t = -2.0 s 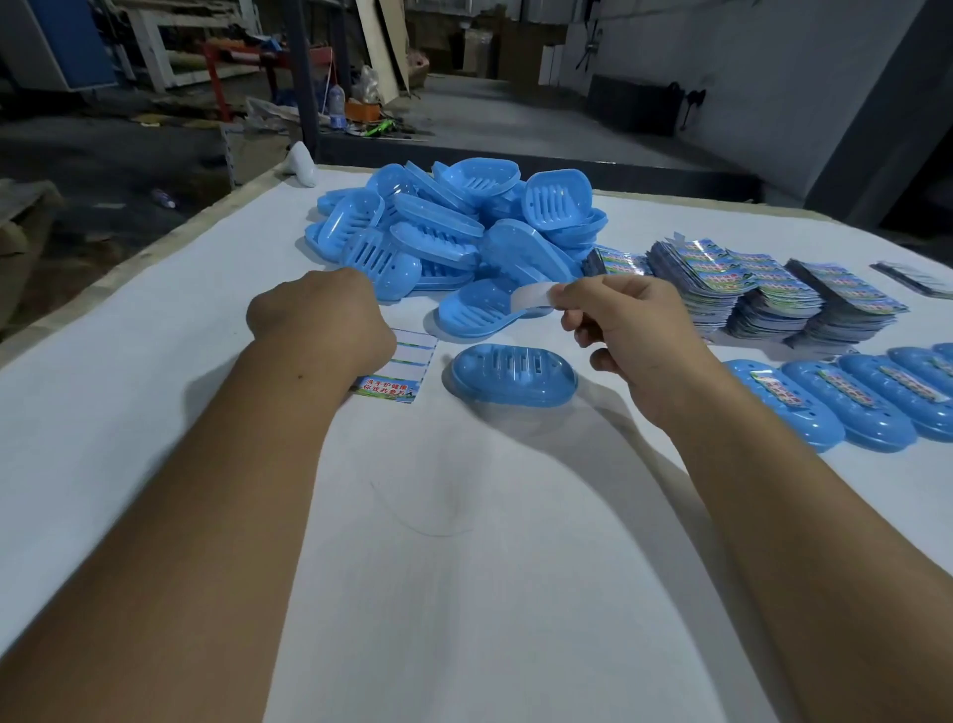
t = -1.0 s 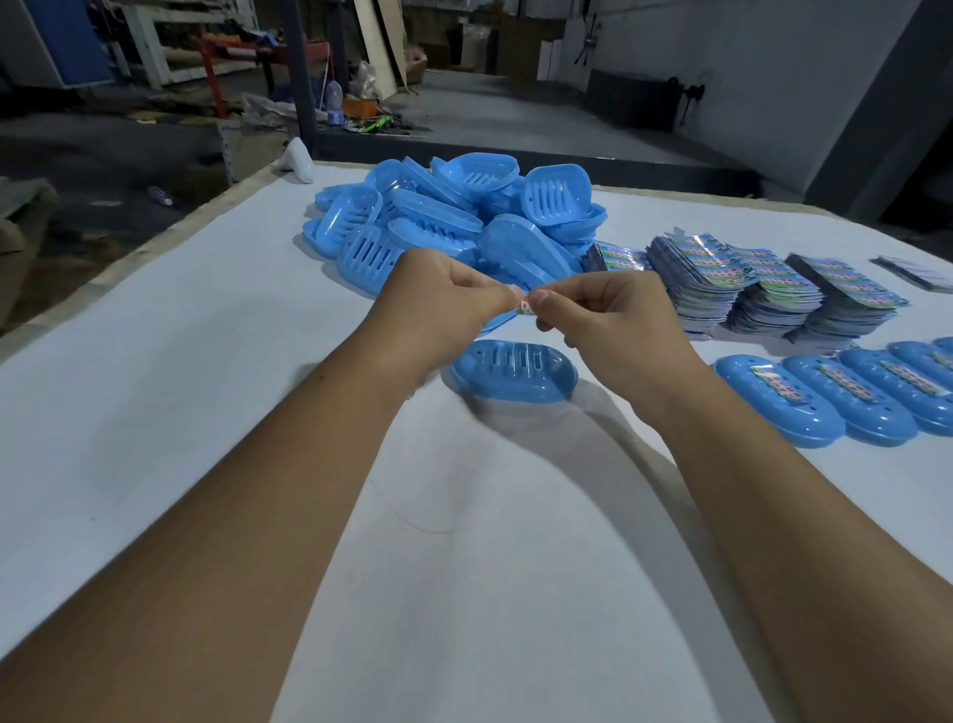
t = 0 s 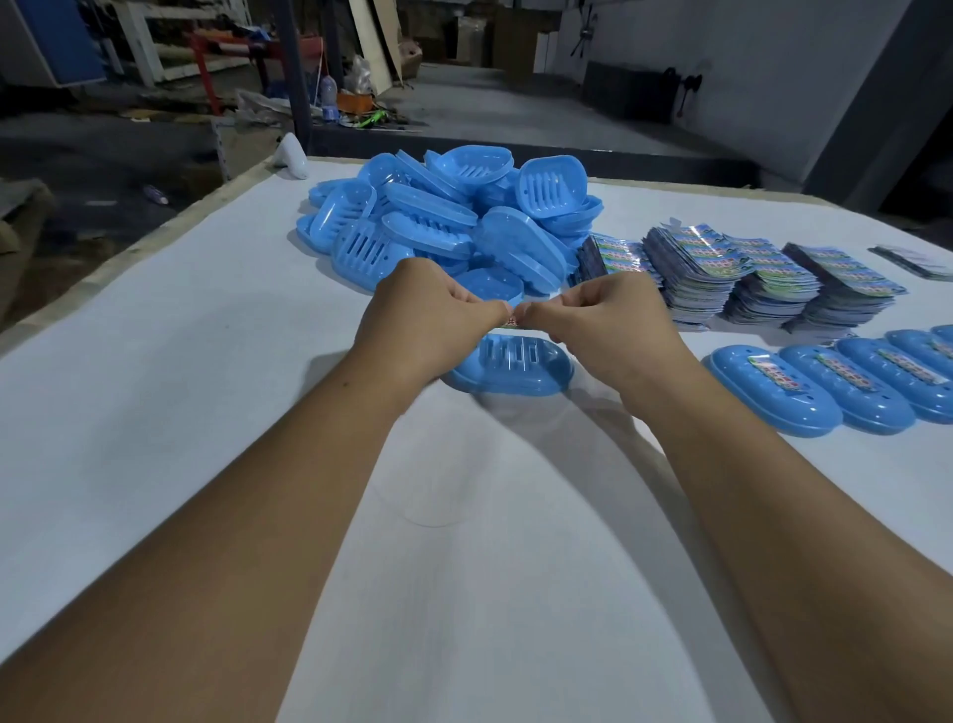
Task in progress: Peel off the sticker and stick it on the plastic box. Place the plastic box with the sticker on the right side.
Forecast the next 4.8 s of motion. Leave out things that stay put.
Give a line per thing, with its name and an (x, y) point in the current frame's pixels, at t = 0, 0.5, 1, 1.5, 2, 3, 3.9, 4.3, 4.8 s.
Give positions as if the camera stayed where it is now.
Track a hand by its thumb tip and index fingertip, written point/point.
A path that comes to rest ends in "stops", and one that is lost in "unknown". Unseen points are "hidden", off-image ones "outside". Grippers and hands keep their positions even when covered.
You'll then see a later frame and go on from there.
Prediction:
blue plastic soap box: (509, 365) (509, 365) (509, 365) (509, 365) (509, 365) (501, 362) (693, 367) (757, 364) (771, 381)
small colorful sticker: (512, 318) (510, 343) (507, 347) (508, 349) (508, 351) (505, 352) hidden hidden hidden
left hand: (514, 300)/(482, 329) (507, 331)/(463, 331) (503, 333)/(462, 331) (506, 335)/(461, 334) (506, 336)/(454, 335) (462, 261)/(439, 303) (480, 280)/(457, 291) (484, 285)/(459, 299) (468, 277)/(449, 294)
right hand: (512, 306)/(552, 337) (512, 336)/(554, 338) (510, 342)/(550, 358) (513, 342)/(553, 357) (508, 346)/(549, 359) (476, 396)/(482, 323) (651, 372)/(702, 340) (715, 365)/(763, 335) (578, 334)/(588, 313)

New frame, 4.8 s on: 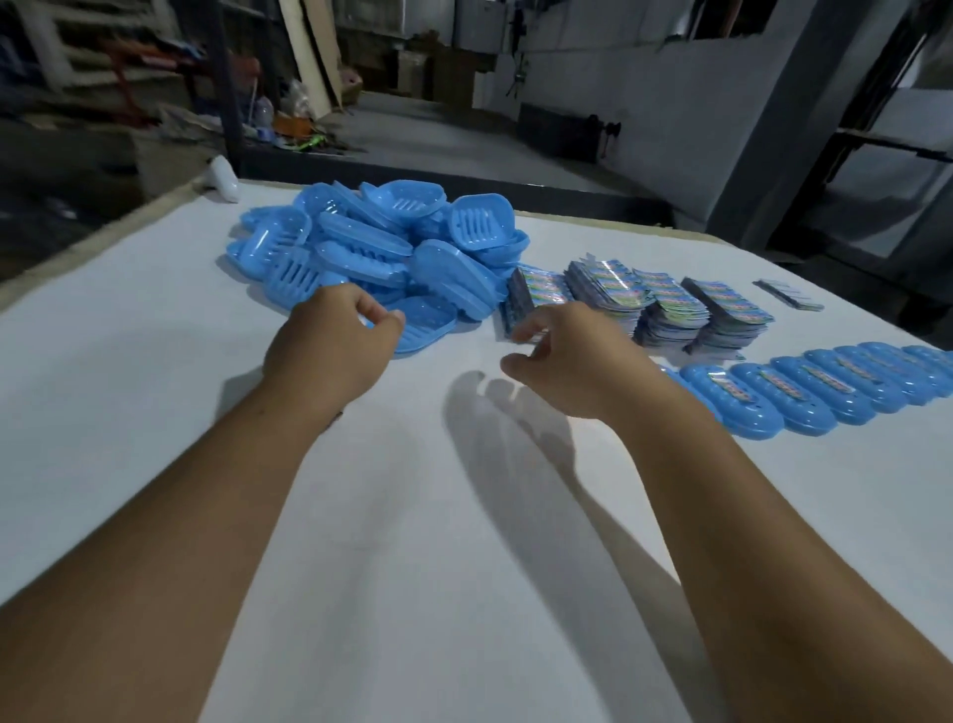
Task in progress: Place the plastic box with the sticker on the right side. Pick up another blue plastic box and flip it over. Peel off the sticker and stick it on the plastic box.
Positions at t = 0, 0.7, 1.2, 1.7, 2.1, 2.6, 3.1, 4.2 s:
blue plastic soap box: (418, 322) (415, 326) (428, 327) (439, 380) stops
mostly empty white sticker sheet: (328, 395) (328, 395) (328, 395) (328, 395) (327, 385) (382, 313) (433, 294) (442, 282)
small colorful sticker: (324, 408) (324, 408) (324, 408) (324, 408) (320, 409) (391, 351) (422, 335) (439, 326)
left hand: (401, 306)/(382, 322) (402, 342)/(392, 341) (381, 285)/(396, 302) (342, 312)/(322, 335) (351, 385)/(308, 339) (385, 300)/(377, 284) (409, 298)/(410, 299) (434, 318)/(404, 301)
right hand: (504, 359)/(514, 340) (462, 345)/(459, 327) (421, 369)/(438, 288) (438, 401)/(445, 347) (429, 386)/(443, 331) (431, 339)/(440, 327) (448, 323)/(454, 354) (437, 319)/(447, 346)

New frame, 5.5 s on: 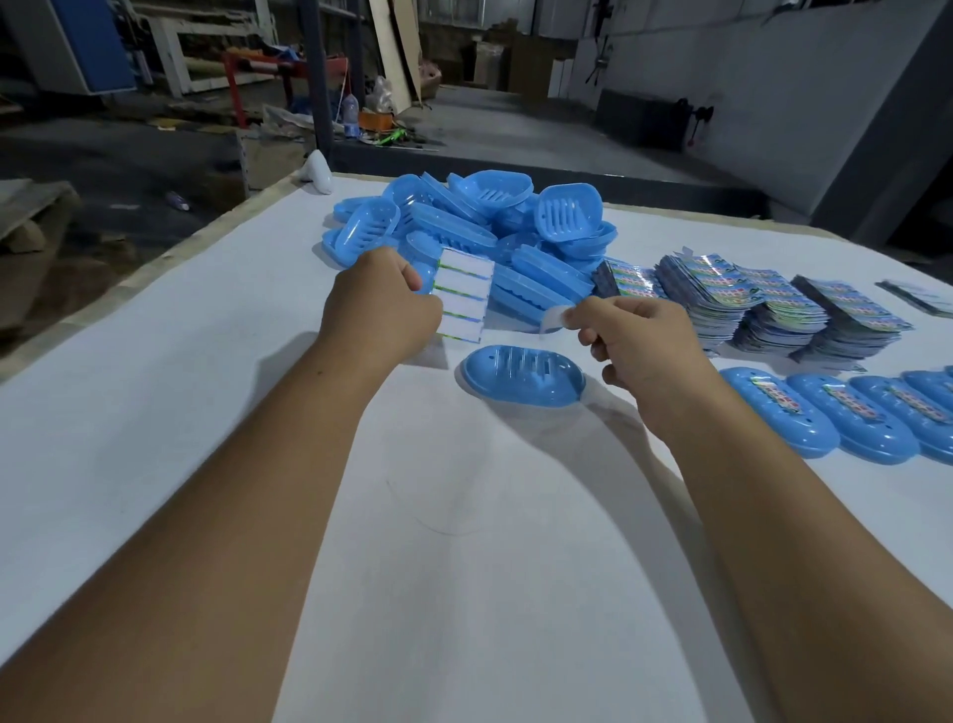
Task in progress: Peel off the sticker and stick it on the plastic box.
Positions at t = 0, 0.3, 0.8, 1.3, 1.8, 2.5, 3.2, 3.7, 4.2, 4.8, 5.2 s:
mostly empty white sticker sheet: (460, 295) (420, 344) hidden hidden hidden (388, 342) stops
small colorful sticker: (554, 318) (550, 316) (537, 322) (536, 320) (532, 319) (527, 356) stops
left hand: (423, 302)/(414, 286) (384, 327)/(369, 317) (511, 318)/(502, 332) (539, 304)/(527, 320) (516, 303)/(508, 319) (528, 342)/(491, 359) (516, 348)/(489, 358) (524, 348)/(491, 360) (530, 350)/(490, 361) (524, 351)/(489, 350) (518, 345)/(492, 346)
right hand: (564, 314)/(572, 331) (561, 311)/(569, 337) (542, 318)/(562, 340) (529, 306)/(532, 330) (549, 308)/(561, 333) (534, 351)/(569, 368) (529, 354)/(563, 373) (527, 355)/(566, 379) (524, 349)/(571, 372) (530, 354)/(563, 376) (544, 343)/(562, 369)

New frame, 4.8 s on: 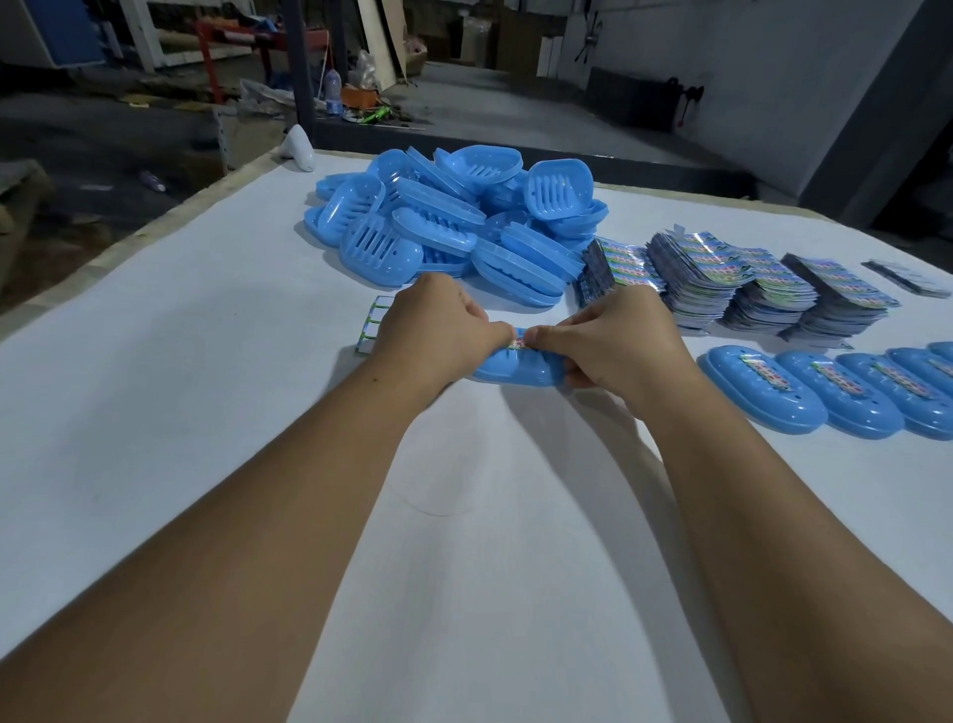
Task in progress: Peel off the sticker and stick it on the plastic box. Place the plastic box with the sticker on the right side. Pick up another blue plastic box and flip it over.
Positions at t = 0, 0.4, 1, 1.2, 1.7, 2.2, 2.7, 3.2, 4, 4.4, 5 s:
blue plastic soap box: (517, 358) (517, 358) (552, 343) (636, 347) (700, 367) (769, 368) (778, 384) stops
blue plastic soap box: (518, 271) (518, 271) (518, 271) (518, 271) (518, 271) (518, 271) (518, 271) (518, 271) (511, 259) (530, 278) (516, 347)
small colorful sticker: (518, 341) (518, 341) (564, 336) (639, 341) (687, 351) (734, 361) (780, 371) stops
left hand: (514, 330)/(479, 329) (508, 324)/(481, 325) (475, 262)/(462, 270) (481, 264)/(468, 270) (497, 267)/(480, 275) (498, 275)/(484, 279) (494, 284)/(477, 299) (481, 303)/(470, 318) (500, 257)/(494, 256) (489, 235)/(502, 261) (512, 374)/(519, 317)
right hand: (521, 333)/(554, 355) (534, 322)/(553, 348) (510, 358)/(557, 314) (592, 346)/(657, 347) (658, 362)/(708, 357) (727, 359)/(779, 343) (584, 321)/(590, 326) (531, 342)/(542, 357) (533, 330)/(536, 337) (526, 335)/(550, 238) (513, 388)/(527, 311)

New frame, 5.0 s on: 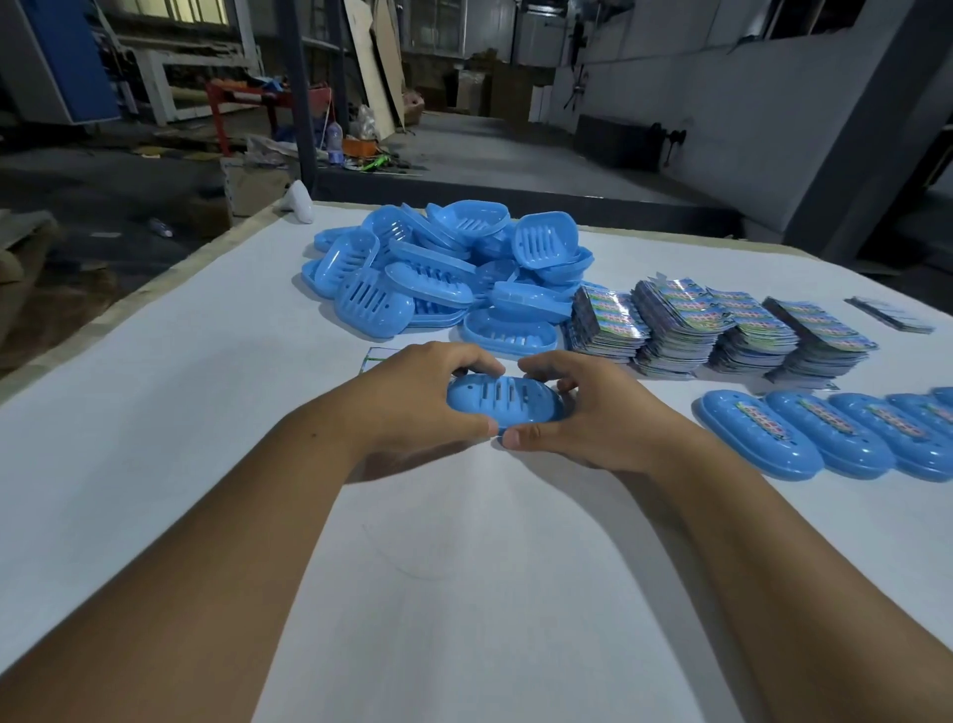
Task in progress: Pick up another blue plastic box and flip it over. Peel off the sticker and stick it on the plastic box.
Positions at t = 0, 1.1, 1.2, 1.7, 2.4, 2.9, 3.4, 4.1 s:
sheet of colorful stickers: hidden (532, 306) (501, 332) (519, 385) (531, 380) (532, 383) (466, 396) (364, 407)
small colorful sticker: hidden hidden hidden (512, 338) (526, 334) (531, 338) (545, 327) (533, 340)
left hand: (500, 426)/(507, 368) (490, 302)/(495, 352) (463, 287)/(476, 343) (509, 333)/(499, 353) (505, 330)/(508, 351) (506, 331)/(507, 351) (450, 327)/(438, 360) (349, 346)/(317, 362)
right hand: (501, 441)/(515, 360) (574, 333)/(566, 329) (538, 351)/(531, 350) (533, 339)/(561, 337) (531, 335)/(539, 349) (530, 331)/(532, 351) (556, 329)/(568, 350) (546, 338)/(563, 358)

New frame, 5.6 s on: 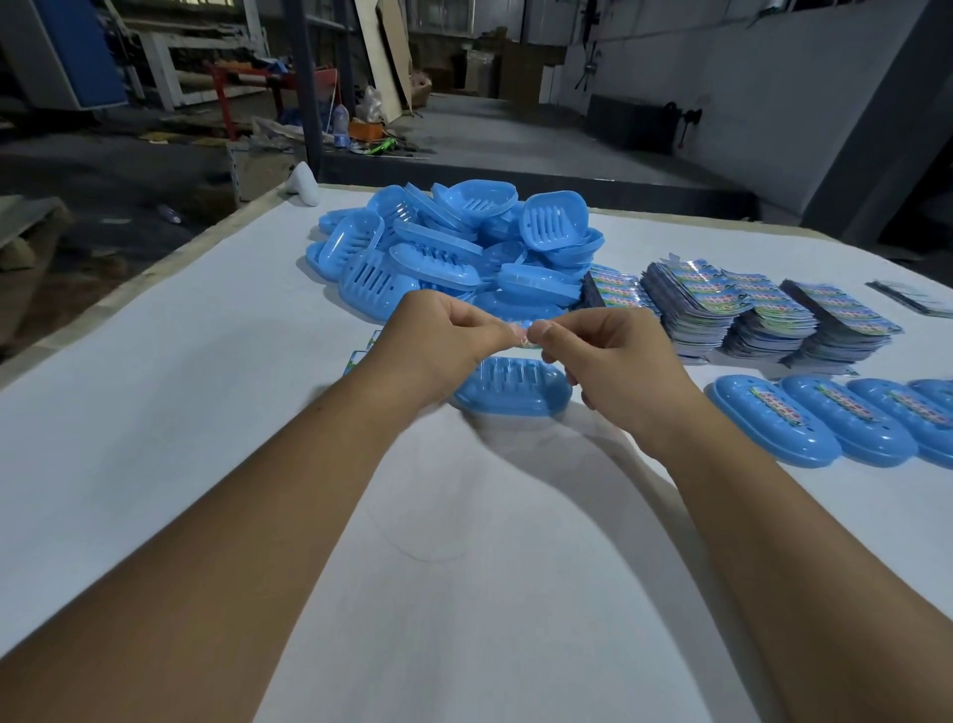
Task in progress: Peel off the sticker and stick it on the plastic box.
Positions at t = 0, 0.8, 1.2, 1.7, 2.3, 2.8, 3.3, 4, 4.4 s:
blue plastic soap box: (511, 386) (511, 386) (511, 386) (511, 386) (511, 386) (511, 386) (511, 386) (510, 389) (549, 376)
small colorful sticker: (524, 334) (517, 356) (511, 369) (510, 369) (511, 370) (511, 369) (516, 369) (506, 370) (551, 366)
left hand: (530, 327)/(519, 338) (517, 346)/(497, 359) (499, 357)/(471, 375) (498, 359)/(473, 376) (502, 362)/(473, 379) (510, 360)/(477, 376) (509, 358)/(476, 360) (480, 333)/(465, 341) (473, 315)/(462, 313)
right hand: (535, 319)/(532, 350) (532, 343)/(558, 373) (516, 358)/(553, 380) (517, 361)/(552, 383) (513, 363)/(549, 387) (510, 362)/(548, 384) (522, 354)/(551, 383) (518, 354)/(527, 339) (514, 397)/(538, 329)

